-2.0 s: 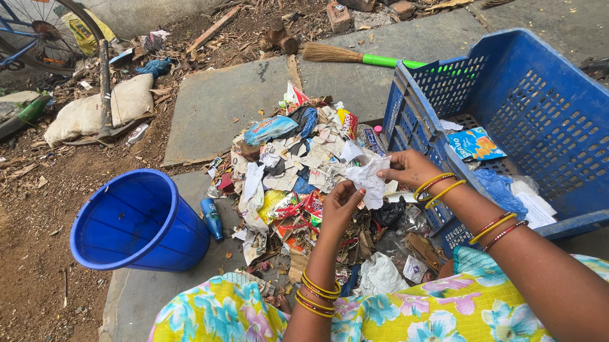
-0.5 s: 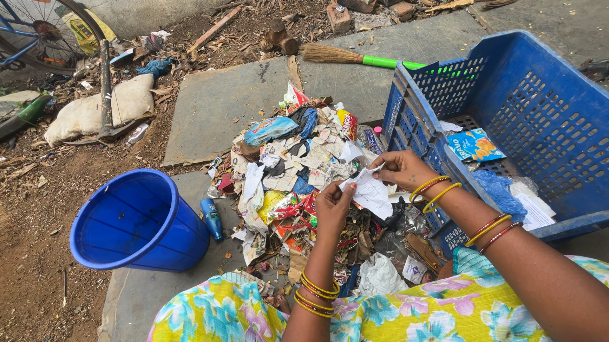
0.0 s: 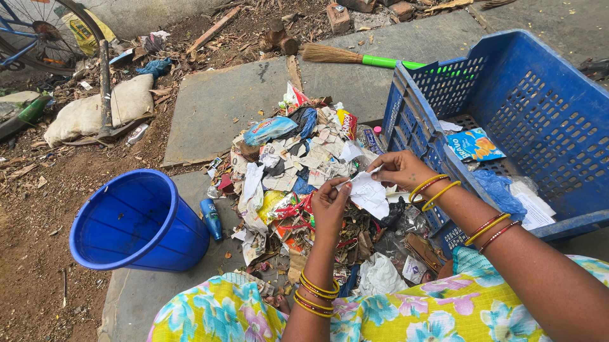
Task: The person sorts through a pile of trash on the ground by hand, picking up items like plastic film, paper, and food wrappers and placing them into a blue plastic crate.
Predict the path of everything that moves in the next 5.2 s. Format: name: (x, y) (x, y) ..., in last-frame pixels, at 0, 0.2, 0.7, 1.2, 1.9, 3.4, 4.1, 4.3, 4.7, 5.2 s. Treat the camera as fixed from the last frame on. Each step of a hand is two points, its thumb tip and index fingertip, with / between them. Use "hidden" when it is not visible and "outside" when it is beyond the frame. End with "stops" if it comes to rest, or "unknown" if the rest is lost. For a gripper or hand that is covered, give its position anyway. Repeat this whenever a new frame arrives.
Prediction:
crumpled white paper: (368, 194) (368, 196) (374, 188) (375, 187) (375, 198) (441, 132) hidden hidden hidden hidden
torn newspaper piece: (252, 211) (252, 211) (252, 211) (252, 211) (252, 211) (252, 211) (244, 202) (244, 202) (247, 203) (242, 183)
white paper strip: (252, 181) (252, 181) (252, 181) (252, 181) (252, 181) (252, 181) (252, 181) (252, 181) (252, 181) (249, 168)
left hand: (348, 185)/(348, 181) (347, 187)/(348, 180) (350, 190)/(356, 183) (353, 188)/(349, 182) (360, 192)/(359, 187) (265, 195)/(258, 189) (263, 213)/(254, 209) (266, 215)/(254, 214) (267, 214)/(267, 212) (259, 198)/(258, 195)
right hand: (375, 179)/(370, 173) (378, 180)/(369, 178) (373, 172)/(374, 175) (372, 183)/(366, 165) (372, 187)/(368, 181) (431, 164)/(431, 149) (367, 233)/(359, 223) (366, 231)/(358, 222) (366, 228)/(357, 219) (360, 223)/(350, 212)

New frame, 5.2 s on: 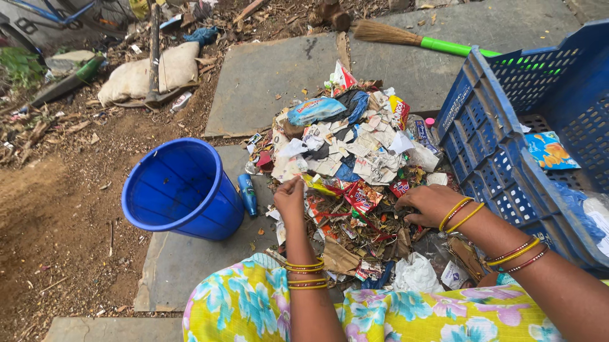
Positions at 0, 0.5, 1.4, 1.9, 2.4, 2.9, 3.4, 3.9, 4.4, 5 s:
yellow noodle wrapper: (320, 185) (360, 175) (411, 135) (422, 120) (595, 83) (562, 157) hidden hidden hidden hidden
torn newspaper piece: (288, 164) (343, 142) (370, 162) (368, 160) (372, 162) (375, 163) (376, 165) (377, 160) (378, 176) (375, 182)
white paper strip: (293, 148) (362, 109) (425, 206) stops
left hand: (300, 181)/(299, 177) (322, 172)/(319, 160) (325, 175)/(320, 165) (326, 176)/(322, 167) (327, 174)/(324, 165) (334, 173)/(332, 166) (343, 178)/(342, 171) (354, 179)/(355, 173) (344, 176)/(340, 169) (360, 181)/(351, 169)
right hand: (410, 222)/(400, 209) (400, 205)/(399, 184) (441, 156)/(440, 154) (448, 147)/(443, 144) outside (588, 146)/(597, 133) (420, 187)/(422, 172) (405, 187)/(404, 175) (418, 175)/(417, 168) (422, 170)/(416, 169)

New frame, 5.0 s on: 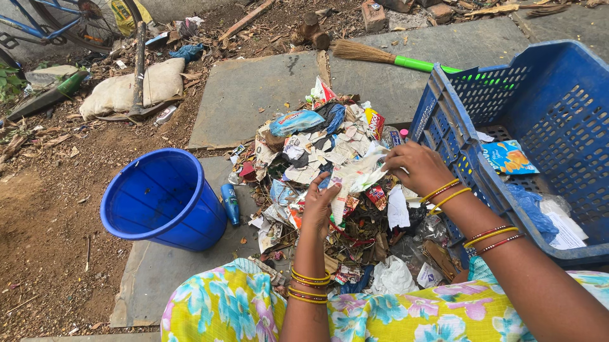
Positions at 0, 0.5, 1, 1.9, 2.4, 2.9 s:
white and green wrapper: (369, 171) (375, 168) (383, 166) (412, 147) (558, 127) (526, 220)
torn newspaper piece: (347, 182) (320, 163) (322, 169) (338, 161) (352, 154) (362, 155)
left hand: (336, 184)/(329, 174) (318, 184)/(303, 173) (319, 185)/(306, 176) (336, 188)/(329, 175) (347, 185)/(341, 171) (359, 186)/(353, 171)
right hand: (392, 172)/(387, 171) (406, 169)/(401, 166) (402, 169)/(399, 159) (430, 154)/(431, 145) (578, 137)/(582, 123) (590, 156)/(590, 143)

